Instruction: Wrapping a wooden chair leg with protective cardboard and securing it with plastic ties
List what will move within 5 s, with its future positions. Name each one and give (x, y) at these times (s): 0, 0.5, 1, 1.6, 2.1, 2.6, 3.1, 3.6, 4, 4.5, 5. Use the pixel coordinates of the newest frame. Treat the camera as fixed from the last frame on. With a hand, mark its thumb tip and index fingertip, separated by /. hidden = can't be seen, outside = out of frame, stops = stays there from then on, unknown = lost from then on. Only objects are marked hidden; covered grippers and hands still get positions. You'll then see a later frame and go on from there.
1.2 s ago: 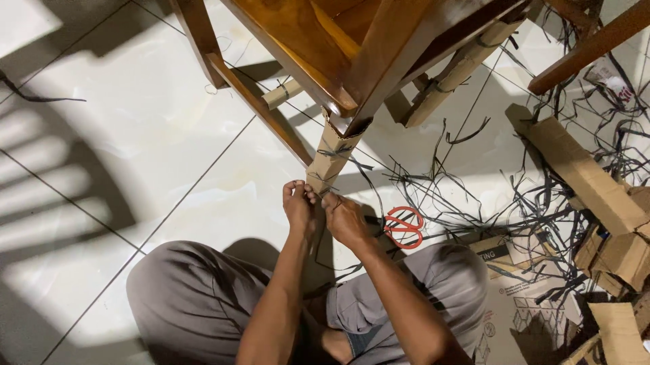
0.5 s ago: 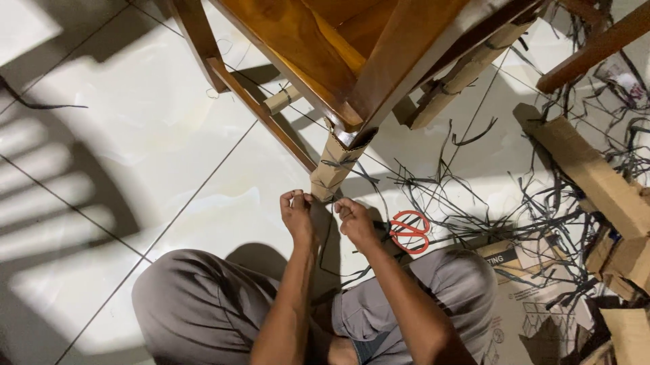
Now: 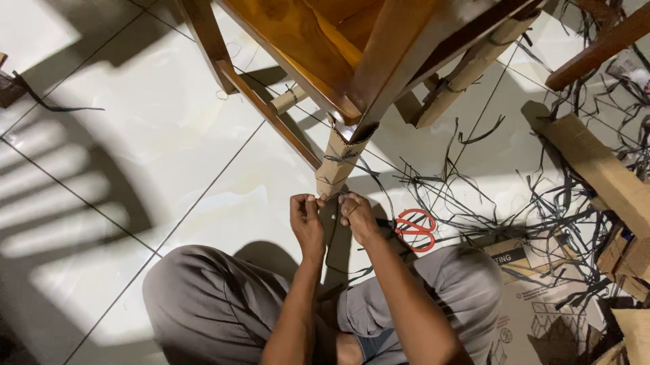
left hand: (308, 197)/(313, 200) (305, 187)/(306, 186) (306, 189)/(305, 187) (305, 192)/(305, 190) (313, 204)/(314, 203) (303, 198)/(309, 195) (320, 199)/(322, 201) (322, 197)/(326, 203) (323, 196)/(327, 203) (321, 199)/(325, 206) (314, 200)/(323, 208)
right hand: (343, 204)/(339, 198) (344, 213)/(335, 216) (335, 202)/(338, 198) (331, 203)/(328, 200) (330, 202)/(324, 198) (326, 202)/(325, 200) (327, 203)/(325, 201) (328, 201)/(331, 198) (330, 202)/(328, 197) stops

